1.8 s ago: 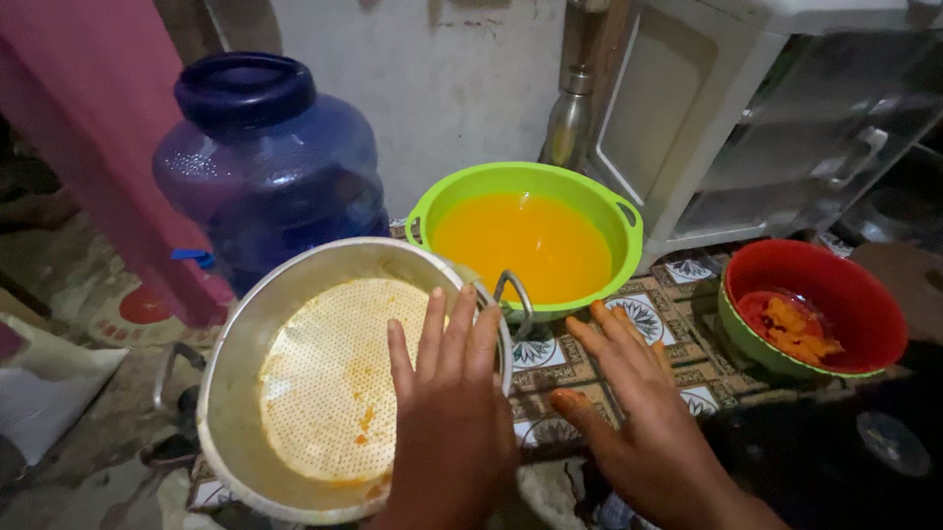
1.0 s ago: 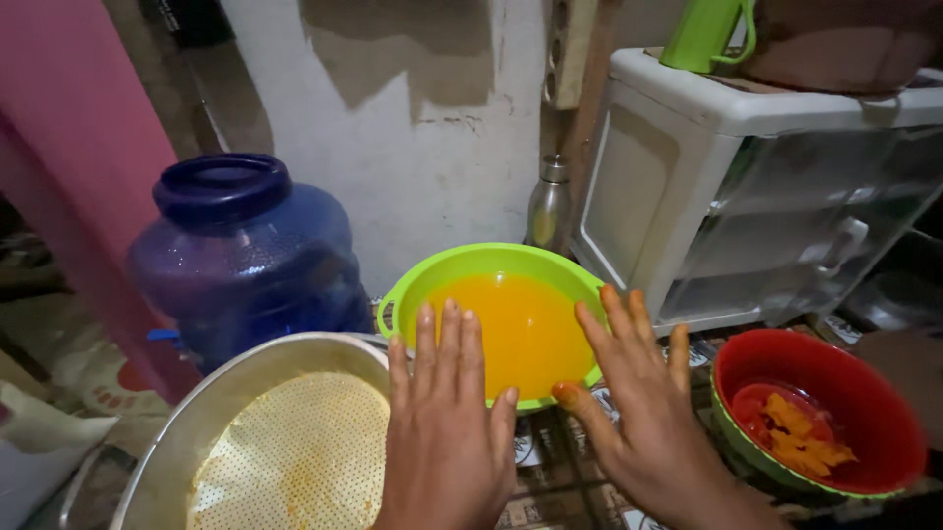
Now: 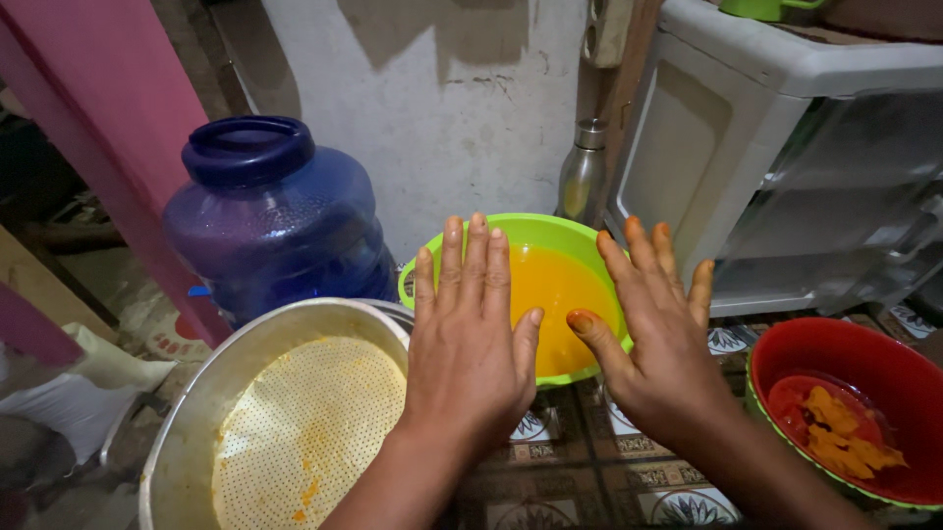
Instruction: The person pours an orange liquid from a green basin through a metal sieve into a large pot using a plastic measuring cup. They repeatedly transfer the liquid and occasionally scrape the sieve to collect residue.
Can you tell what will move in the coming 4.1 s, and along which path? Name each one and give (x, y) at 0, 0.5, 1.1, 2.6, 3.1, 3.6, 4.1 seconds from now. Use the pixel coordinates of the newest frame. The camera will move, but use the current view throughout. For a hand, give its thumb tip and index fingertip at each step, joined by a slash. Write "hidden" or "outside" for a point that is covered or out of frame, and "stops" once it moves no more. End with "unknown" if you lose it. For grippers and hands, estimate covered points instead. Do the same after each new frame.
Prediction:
round perforated metal sieve: (298, 427) (298, 427) (298, 427) (327, 428) (313, 416) (326, 408) (338, 397)
left hand: (535, 311)/(489, 229) (535, 311)/(489, 228) (533, 338)/(488, 263) (218, 377)/(214, 368) (211, 364)/(225, 348) (195, 365)/(216, 350) (211, 382)/(226, 361)
right hand: (578, 318)/(607, 239) (579, 324)/(607, 243) (574, 344)/(599, 264) (422, 352)/(402, 327) (440, 354)/(429, 324) (462, 307)/(451, 301) (518, 279)/(524, 285)

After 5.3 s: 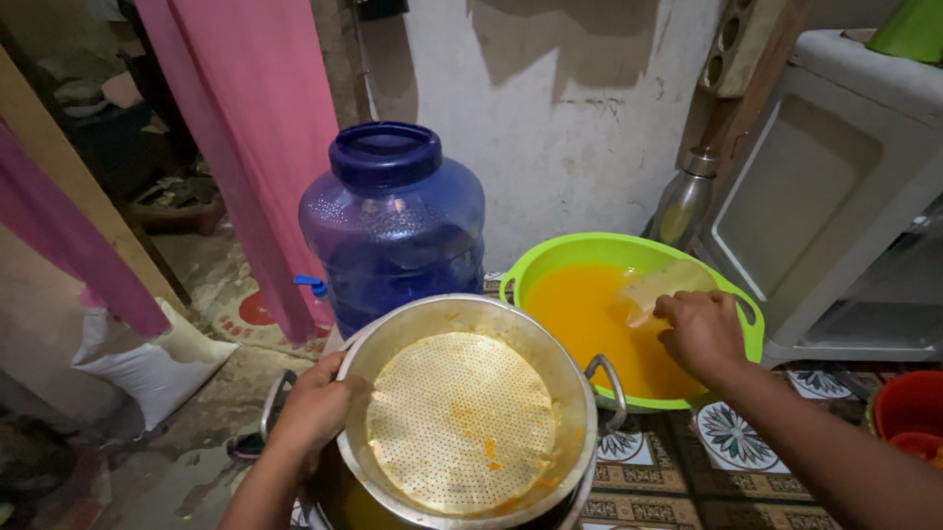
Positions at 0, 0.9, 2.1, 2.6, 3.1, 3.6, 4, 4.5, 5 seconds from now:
round perforated metal sieve: (466, 412) (470, 416) (465, 407) (462, 394) (443, 381) (425, 376) (436, 394) (449, 389) (442, 378)
translucent plastic measuring cup: (666, 291) (628, 329) (633, 305) (629, 284) (600, 267) hidden hidden hidden hidden
left hand: (364, 384)/(374, 366) (369, 384)/(382, 379) (359, 384)/(374, 370) (355, 383)/(368, 364) (317, 371)/(330, 354) (290, 358)/(305, 342) (311, 366)/(331, 351) (326, 355)/(345, 343) (309, 343)/(332, 331)
right hand: (663, 338)/(659, 317) (629, 366)/(634, 339) (645, 342)/(645, 324) (666, 276)/(672, 266) (642, 269)/(647, 254) (516, 415)/(508, 381) (510, 443)/(504, 411) (512, 408)/(505, 400) (540, 336)/(521, 350)

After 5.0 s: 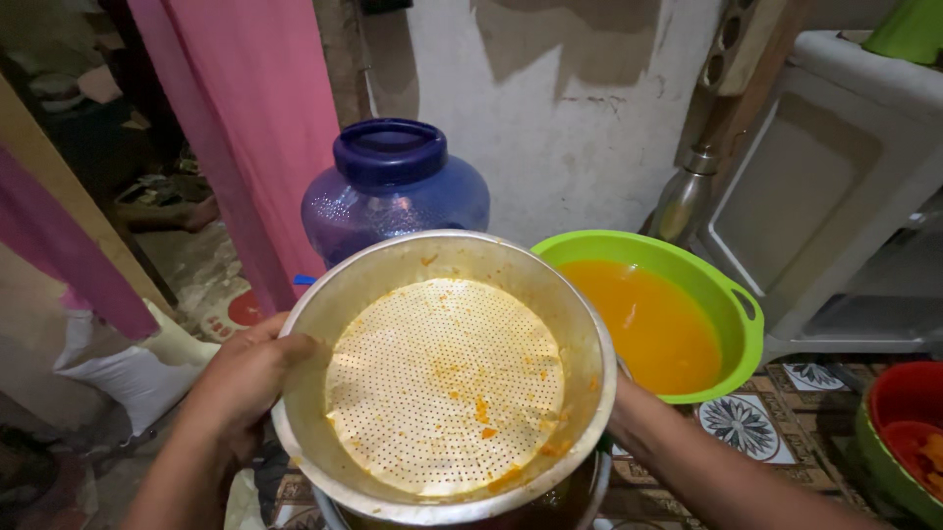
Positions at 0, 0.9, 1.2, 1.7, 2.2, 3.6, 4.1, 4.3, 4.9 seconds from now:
round perforated metal sieve: (445, 378) (431, 375) (435, 370) (455, 389) (462, 398) (732, 303) (877, 366) outside outside
translucent plastic measuring cup: hidden hidden (568, 246) (630, 310) (654, 319) (583, 332) stops
large two-handled metal pot: (463, 486) (463, 486) (463, 486) (463, 486) (463, 486) (463, 486) (463, 486) (463, 486) (457, 415)
left hand: (311, 345)/(333, 333) (294, 338)/(315, 330) (296, 334)/(317, 326) (330, 360)/(346, 348) (340, 367)/(358, 352) (381, 289)/(385, 312) (379, 305)/(380, 311) (320, 320)/(303, 322) (311, 387)/(320, 385)
right hand: (540, 336)/(521, 351) (576, 295)/(561, 301) (615, 263)/(617, 262) (668, 305)/(671, 300) (654, 346)/(643, 339) (832, 350)/(829, 341) unknown

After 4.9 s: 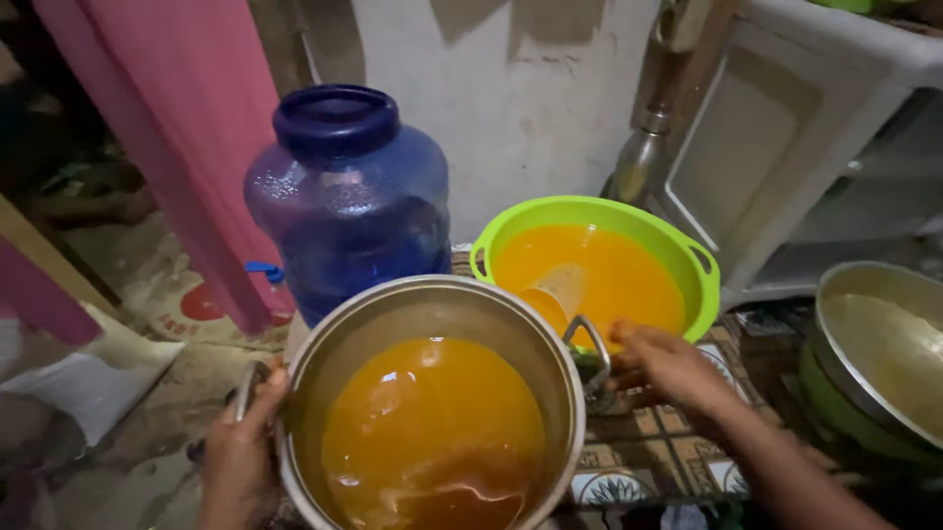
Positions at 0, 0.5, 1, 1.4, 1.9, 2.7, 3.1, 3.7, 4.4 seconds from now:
translucent plastic measuring cup: (551, 297) (551, 297) (551, 297) (551, 297) (558, 287) (573, 259) (607, 223) (435, 370) (445, 377)
large two-handled metal pot: (432, 409) (455, 388) (495, 384) (472, 398) (454, 409) (442, 418) (419, 429) (404, 433) (401, 451)
left hand: (274, 379)/(284, 375) (241, 337)/(287, 348) (235, 292)/(288, 314) (226, 367)/(274, 368) (225, 397)/(265, 387) (279, 384)/(252, 374) (257, 382)/(251, 364) (262, 374)/(263, 363) (261, 378)/(264, 365)
right hand: (629, 324)/(618, 344) (588, 316)/(588, 347) (591, 302)/(585, 337) (568, 321)/(567, 353) (574, 308)/(576, 321) (593, 296)/(585, 294) (621, 271)/(612, 263) (462, 400)/(455, 395) (447, 425)/(443, 407)

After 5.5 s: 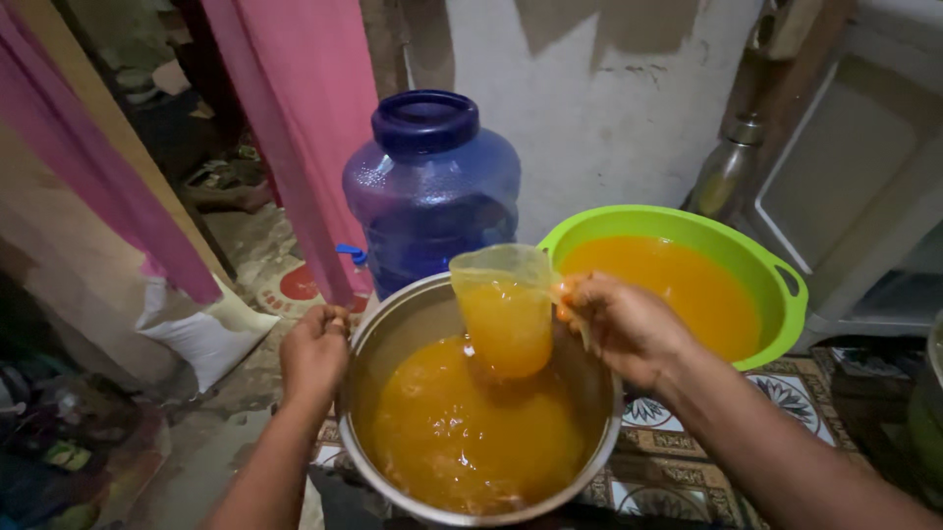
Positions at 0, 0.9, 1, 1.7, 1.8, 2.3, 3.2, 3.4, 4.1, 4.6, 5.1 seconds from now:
round perforated metal sieve: (936, 368) (936, 368) (936, 368) (936, 368) (936, 368) (936, 368) (936, 368) (936, 368) outside outside (606, 239)
translucent plastic measuring cup: (505, 311) (637, 269) (643, 277) (663, 280) (666, 279) (657, 259) (743, 302) outside outside outside (729, 268)
large two-handled metal pot: (479, 397) (491, 395) (492, 398) (489, 398) (489, 399) (489, 401) (488, 358) stops
left hand: (340, 319)/(347, 319) (353, 311)/(356, 305) (354, 309)/(357, 304) (348, 312)/(353, 307) (348, 312)/(353, 307) (353, 308)/(354, 305) (749, 210)/(742, 185) (825, 276)/(814, 268) outside/(942, 413) (864, 326)/(863, 333) (559, 263)/(561, 268)
right hand: (576, 299)/(566, 292) (672, 255)/(672, 254) (675, 267)/(679, 270) (676, 295)/(678, 287) (680, 298)/(677, 292) (682, 281)/(683, 277) (802, 336)/(787, 338) outside outside outside (847, 289)/(841, 303)

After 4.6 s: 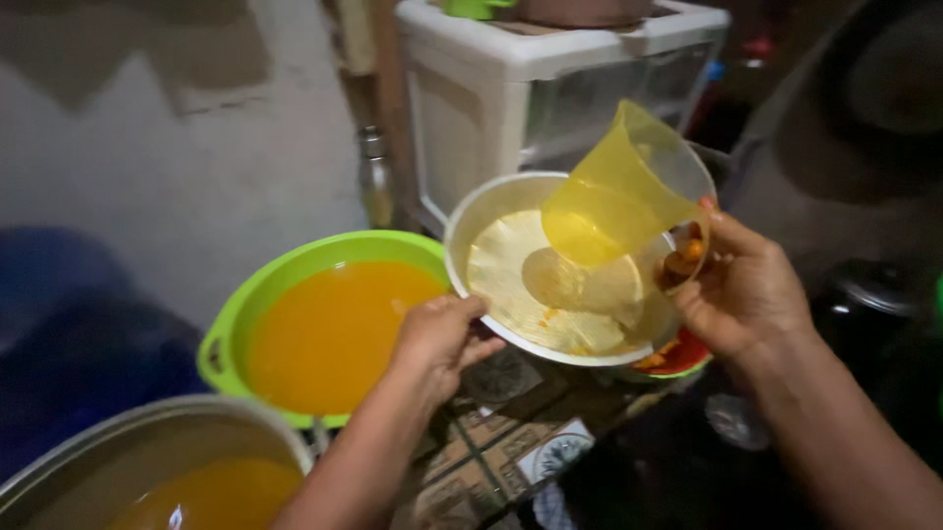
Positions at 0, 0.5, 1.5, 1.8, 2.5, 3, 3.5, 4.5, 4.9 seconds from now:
round perforated metal sieve: (557, 272) (229, 323) (261, 323) (269, 334) (274, 336) (259, 339) (252, 344) stops
translucent plastic measuring cup: (626, 191) (299, 339) outside outside (165, 504) (309, 310) (343, 301) (347, 312) (344, 313)
left hand: (482, 303)/(488, 306) (223, 358)/(235, 359) (237, 352)/(248, 354) (239, 349)/(251, 349) (254, 348)/(260, 344) (251, 346)/(255, 343) (245, 347)/(251, 347) stops
right hand: (707, 206)/(692, 209) (389, 321)/(397, 331) outside outside (241, 470)/(241, 471) (342, 278)/(356, 287) (347, 273)/(370, 276) (352, 290)/(367, 287) (351, 293)/(363, 290)

